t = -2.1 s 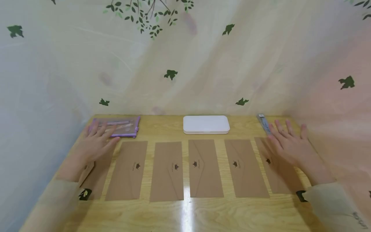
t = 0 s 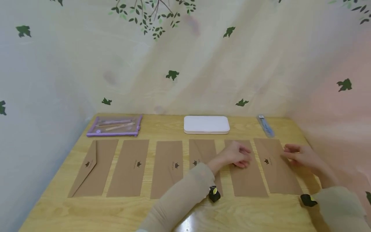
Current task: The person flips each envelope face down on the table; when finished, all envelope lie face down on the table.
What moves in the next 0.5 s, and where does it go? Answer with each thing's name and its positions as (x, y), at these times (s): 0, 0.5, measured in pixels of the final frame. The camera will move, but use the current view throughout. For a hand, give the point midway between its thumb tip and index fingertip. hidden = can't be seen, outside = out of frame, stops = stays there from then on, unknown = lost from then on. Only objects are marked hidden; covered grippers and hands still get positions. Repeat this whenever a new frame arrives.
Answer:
left hand: (252, 156) (263, 159)

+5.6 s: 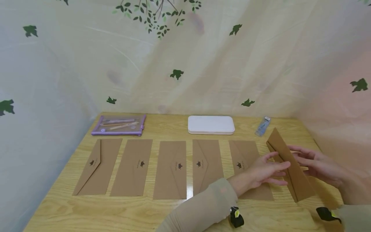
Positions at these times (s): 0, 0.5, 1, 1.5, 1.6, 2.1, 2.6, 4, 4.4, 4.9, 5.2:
brown paper envelope: (290, 165) (286, 168) (286, 169) (283, 171) stops
left hand: (284, 158) (284, 161) (278, 167) (278, 172) (278, 173) (277, 173) (272, 173) (245, 168) (243, 169) (246, 173) (246, 174)

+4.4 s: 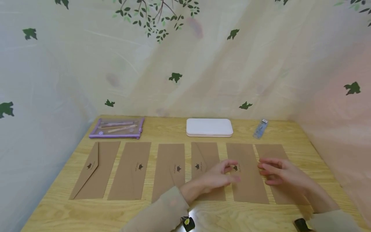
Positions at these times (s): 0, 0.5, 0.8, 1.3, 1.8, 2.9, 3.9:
right hand: (262, 163) (261, 163) (262, 164) (262, 164) (262, 161) (257, 158) (251, 157)

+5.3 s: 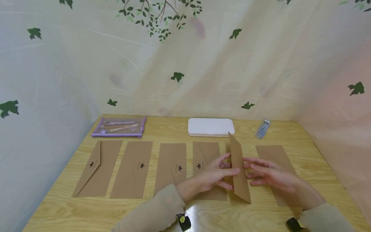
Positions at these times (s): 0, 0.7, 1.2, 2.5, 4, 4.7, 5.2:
left hand: (237, 160) (232, 160) (232, 165) (232, 170) (201, 157) (197, 158) (197, 159)
right hand: (247, 163) (250, 161) (252, 161) (255, 162) (228, 155) (225, 154) (225, 156)

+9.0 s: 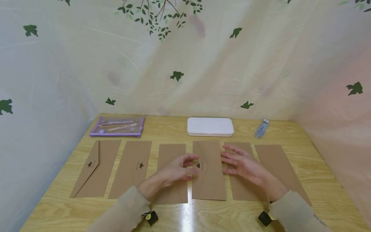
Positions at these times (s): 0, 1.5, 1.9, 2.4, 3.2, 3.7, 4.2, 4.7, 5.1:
brown paper envelope: (208, 169) (207, 168) (206, 168) (207, 167) (202, 168) (200, 170) (203, 171) (206, 170) (206, 170)
left hand: (200, 163) (200, 164) (199, 160) (202, 156) (201, 154) (199, 153) (194, 157) (194, 159) (193, 161)
right hand: (225, 151) (221, 151) (220, 150) (216, 150) (211, 152) (209, 155) (212, 155) (216, 155) (217, 155)

